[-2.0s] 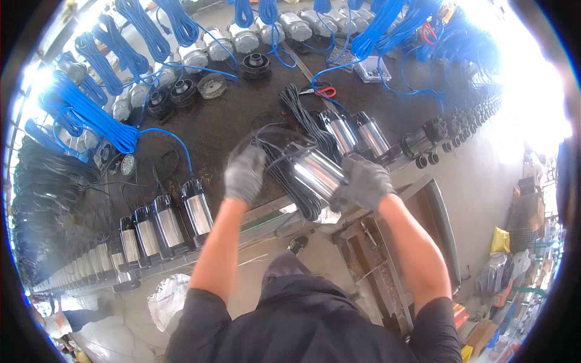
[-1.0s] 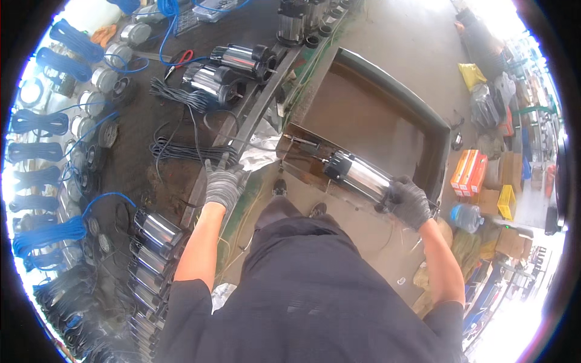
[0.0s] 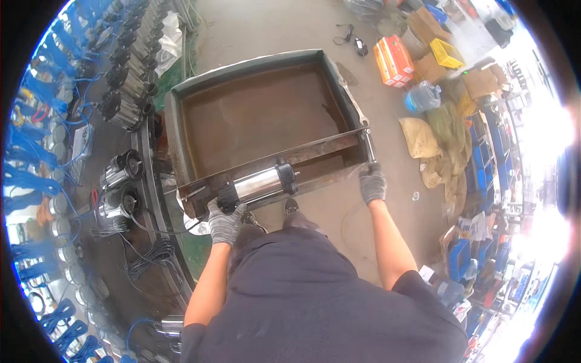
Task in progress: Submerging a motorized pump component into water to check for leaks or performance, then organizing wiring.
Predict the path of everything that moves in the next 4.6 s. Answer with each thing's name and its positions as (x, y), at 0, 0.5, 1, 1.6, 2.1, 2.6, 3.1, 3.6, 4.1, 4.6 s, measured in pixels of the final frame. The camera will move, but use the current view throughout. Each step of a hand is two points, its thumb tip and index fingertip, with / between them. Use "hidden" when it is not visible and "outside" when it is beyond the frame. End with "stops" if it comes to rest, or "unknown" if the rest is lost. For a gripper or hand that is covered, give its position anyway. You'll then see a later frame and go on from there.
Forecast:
metal tube adapter with valve tip: hidden (357, 148) (302, 176) (303, 176) (309, 174) (309, 173) (305, 173) (302, 175) stops
right hand: (362, 171)/(369, 167) (363, 157)/(361, 157) (313, 176)/(311, 174) (309, 170)/(307, 173) (311, 167)/(308, 168) (311, 159)/(313, 175) (310, 162)/(306, 166) (309, 161)/(302, 167) (298, 167)/(304, 177) (300, 176)/(300, 173)

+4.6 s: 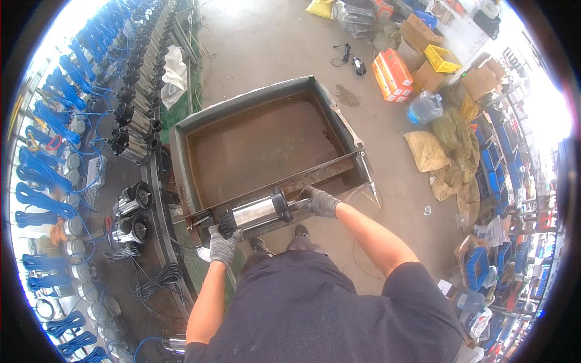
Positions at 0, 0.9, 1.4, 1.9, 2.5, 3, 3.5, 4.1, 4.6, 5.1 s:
metal air inflator nozzle with hose: (367, 173) (367, 173) (367, 173) (367, 173) (367, 173) (362, 173) (327, 210) (324, 210) (348, 203) (421, 157)
right hand: (297, 203)/(298, 200) (306, 204)/(303, 197) (302, 209)/(296, 197) (305, 206)/(302, 197) (365, 182)/(376, 177) (347, 164)/(350, 162) (318, 191)/(316, 191) (316, 189)/(315, 192) (334, 184)/(330, 183) (399, 141)/(400, 132)

